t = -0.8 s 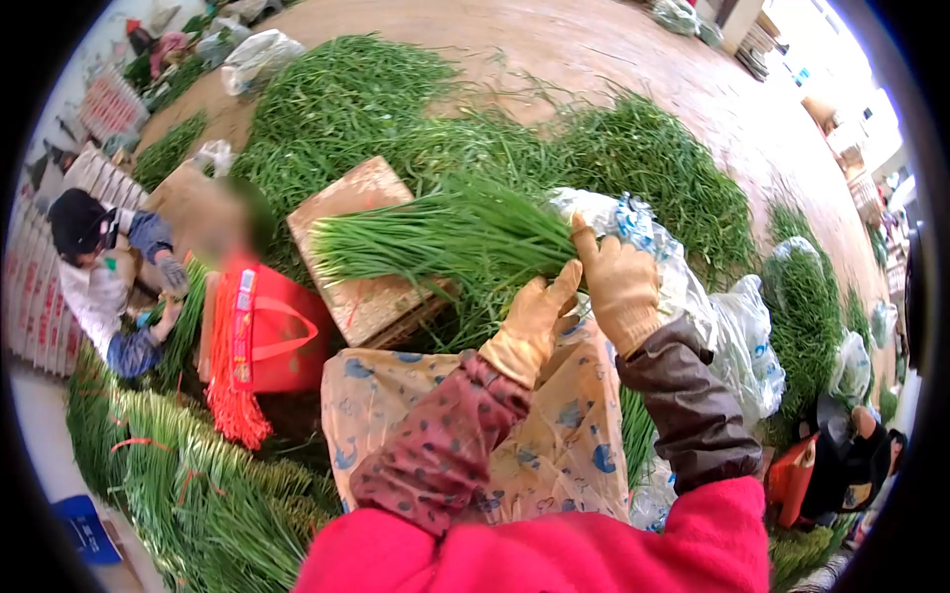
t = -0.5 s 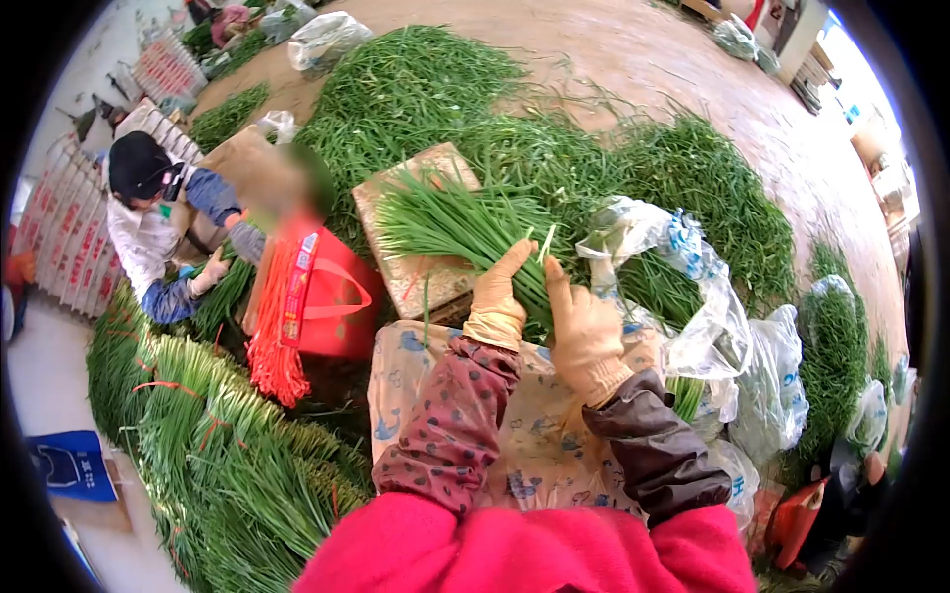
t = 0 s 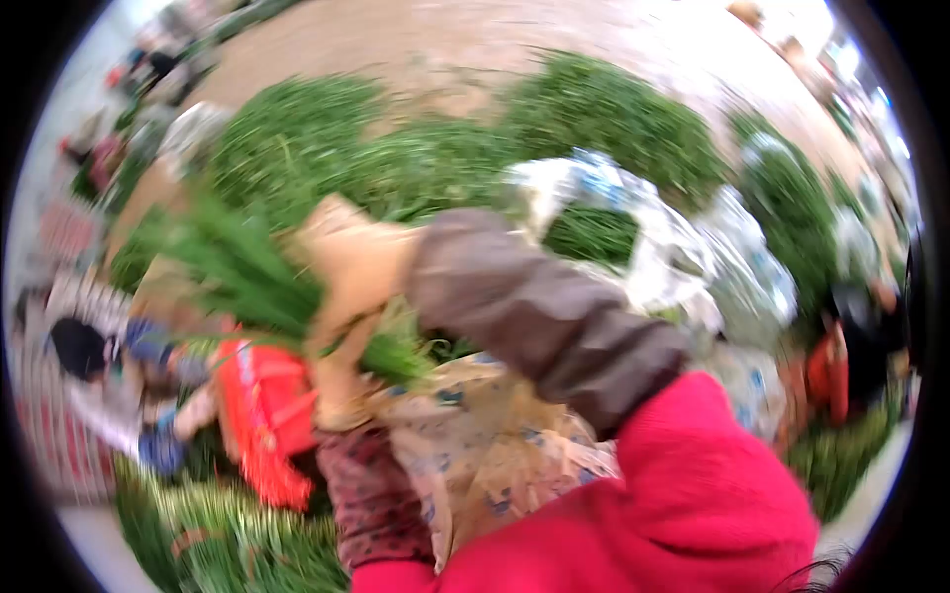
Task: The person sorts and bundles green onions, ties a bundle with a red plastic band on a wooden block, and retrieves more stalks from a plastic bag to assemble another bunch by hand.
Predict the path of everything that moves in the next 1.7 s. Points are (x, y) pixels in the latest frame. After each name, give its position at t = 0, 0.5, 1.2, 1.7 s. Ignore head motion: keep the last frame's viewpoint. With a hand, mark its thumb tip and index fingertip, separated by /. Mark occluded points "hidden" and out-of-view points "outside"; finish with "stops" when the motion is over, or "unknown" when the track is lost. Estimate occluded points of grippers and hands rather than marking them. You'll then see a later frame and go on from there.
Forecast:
bunch of green onion stalks: (282, 289) (278, 313) (304, 312) (433, 370)
left hand: (370, 331)/(358, 303) (339, 332)/(320, 311) (417, 396)/(419, 377) (401, 406)/(423, 373)
right hand: (329, 343)/(294, 253) (325, 334)/(291, 294) (330, 327)/(317, 308) (487, 488)/(454, 465)

